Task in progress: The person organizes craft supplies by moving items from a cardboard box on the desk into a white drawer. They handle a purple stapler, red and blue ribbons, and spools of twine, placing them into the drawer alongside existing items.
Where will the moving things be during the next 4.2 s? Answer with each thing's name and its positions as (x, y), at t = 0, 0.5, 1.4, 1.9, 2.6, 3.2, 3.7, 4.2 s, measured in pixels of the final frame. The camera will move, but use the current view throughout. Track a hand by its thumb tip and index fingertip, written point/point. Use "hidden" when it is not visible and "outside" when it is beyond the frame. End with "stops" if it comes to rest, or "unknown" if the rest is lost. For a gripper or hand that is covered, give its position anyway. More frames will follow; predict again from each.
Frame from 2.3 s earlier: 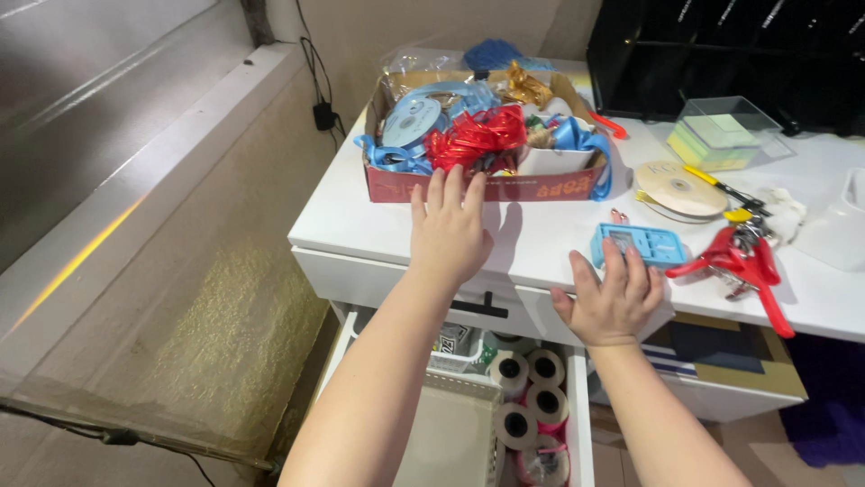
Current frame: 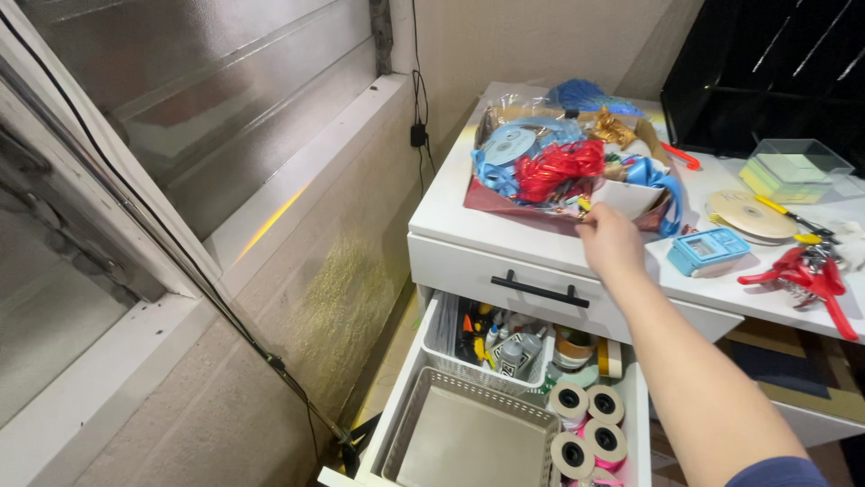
red cardboard box: (570, 169) (533, 225) stops
red ribbon bundle: (558, 168) (558, 168) (505, 220) (591, 397) (540, 467) (506, 482) (509, 467) (521, 476)
right hand: (582, 234)/(588, 231) (542, 293)/(543, 286) (527, 238)/(520, 215) (616, 416)/(621, 401) (546, 464)/(540, 464) outside outside outside

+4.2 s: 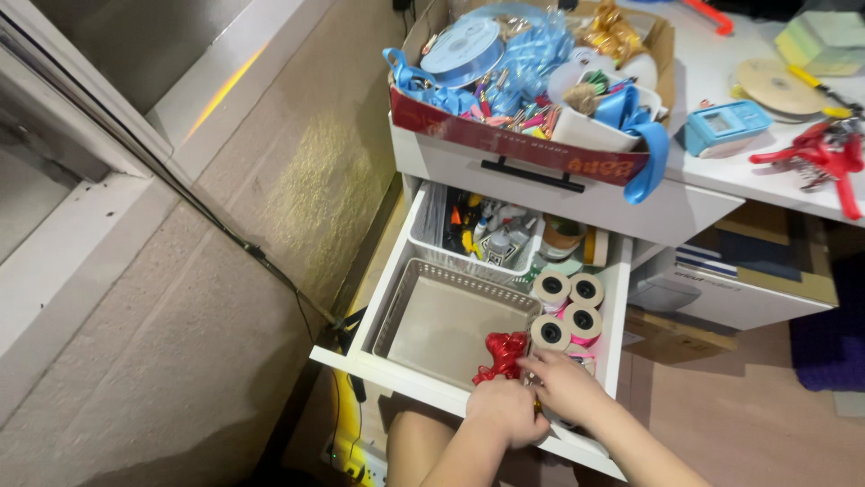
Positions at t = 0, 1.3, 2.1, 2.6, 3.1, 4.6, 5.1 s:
light blue ribbon spool: (462, 50) (469, 23) outside (486, 96) (499, 362) (546, 433) (543, 431)
left hand: (541, 425)/(526, 418) (464, 54)/(459, 44) outside (443, 148)/(453, 124) (497, 388)/(496, 362) (537, 466)/(524, 439) (533, 459)/(522, 411)

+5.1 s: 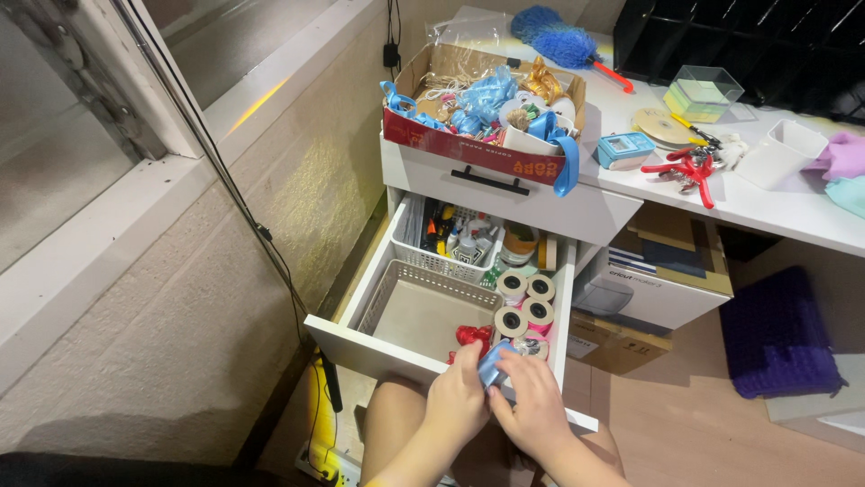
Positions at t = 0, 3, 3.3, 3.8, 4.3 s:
light blue ribbon spool: (495, 365) (466, 317) stops
left hand: (488, 394)/(478, 353) (428, 331)/(414, 327) (424, 339)/(411, 350) (435, 345)/(422, 346) (423, 339)/(421, 338)
right hand: (495, 396)/(499, 374) (518, 396)/(521, 402) (505, 407)/(522, 405) (505, 317)/(495, 305) (422, 108)/(419, 101)

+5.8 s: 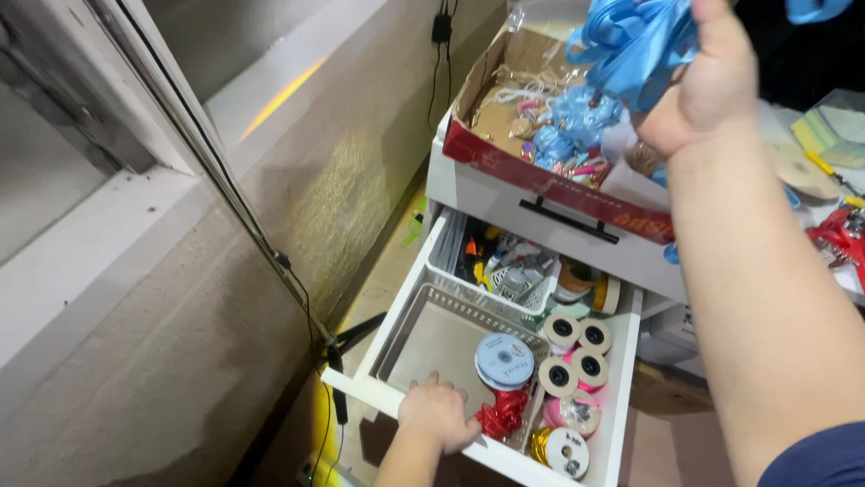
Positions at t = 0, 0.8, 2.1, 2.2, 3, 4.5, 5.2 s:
tangled blue ribbon: (638, 47) (555, 250) (494, 404) (490, 410) stops
wide blue satin ribbon: (689, 192) (689, 192) (689, 192) (689, 192) (697, 193) (732, 41) (644, 352)
left hand: (480, 425)/(460, 414) (476, 423)/(458, 422) (483, 422)/(464, 409) (481, 424)/(464, 412) (477, 427)/(460, 414) (478, 427)/(461, 410) (488, 406)/(479, 387)
right hand: outside (551, 284)/(540, 251) (491, 397)/(481, 382) (527, 335)/(514, 322) (719, 164)/(713, 163) (798, 52)/(816, 14) (702, 348)/(700, 335)

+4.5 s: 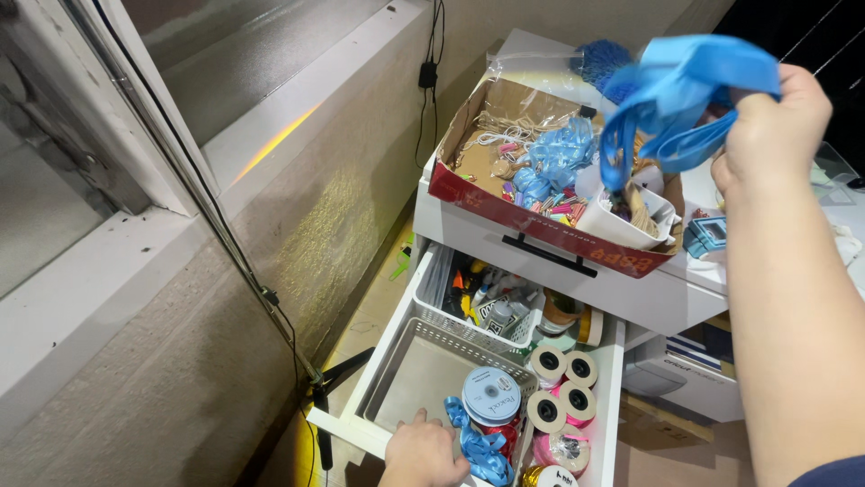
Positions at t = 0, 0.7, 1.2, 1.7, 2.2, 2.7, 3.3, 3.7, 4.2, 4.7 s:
wide blue satin ribbon: (683, 97) (627, 384) outside outside outside outside (570, 475) (493, 418) (482, 447) (481, 437)
left hand: (467, 464)/(450, 448) (477, 442)/(467, 423) outside outside outside outside (495, 455)/(459, 415) (472, 446)/(451, 432) (464, 441)/(445, 436) (458, 444)/(444, 434)
right hand: (738, 108)/(748, 78) (679, 377)/(677, 365) (696, 481)/(663, 471) outside outside outside (573, 479)/(561, 464) (501, 432)/(497, 413) (513, 466)/(508, 465) (501, 409)/(486, 394)

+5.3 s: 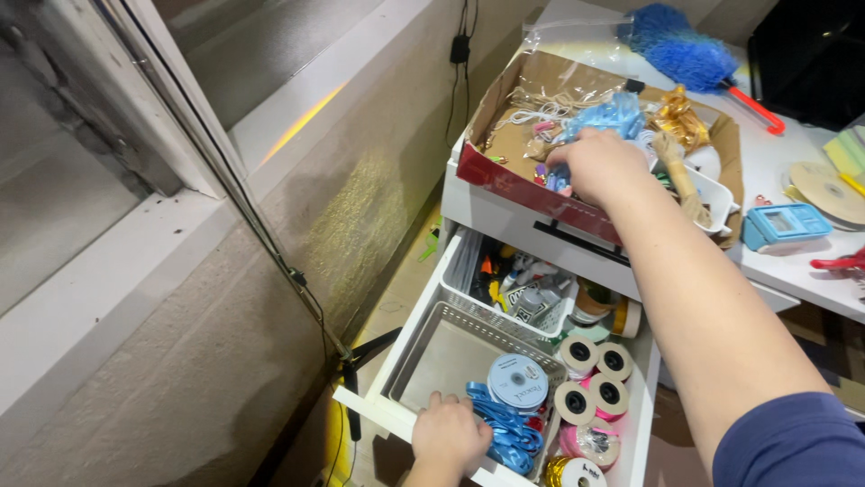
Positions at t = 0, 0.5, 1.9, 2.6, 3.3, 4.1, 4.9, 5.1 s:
pale blue ribbon bundle: (600, 126) (596, 112) (530, 418) (501, 423) (513, 431) stops
tan twine bundle: (680, 179) (680, 179) (680, 179) (680, 179) (680, 179) (680, 179) (722, 142) (825, 134)
right hand: (580, 185)/(546, 176) (604, 114)/(623, 84) (542, 420)/(546, 397) (513, 449)/(510, 433) (547, 462)/(555, 451) (545, 405)/(540, 394) (708, 164)/(712, 165) (816, 146)/(810, 144)

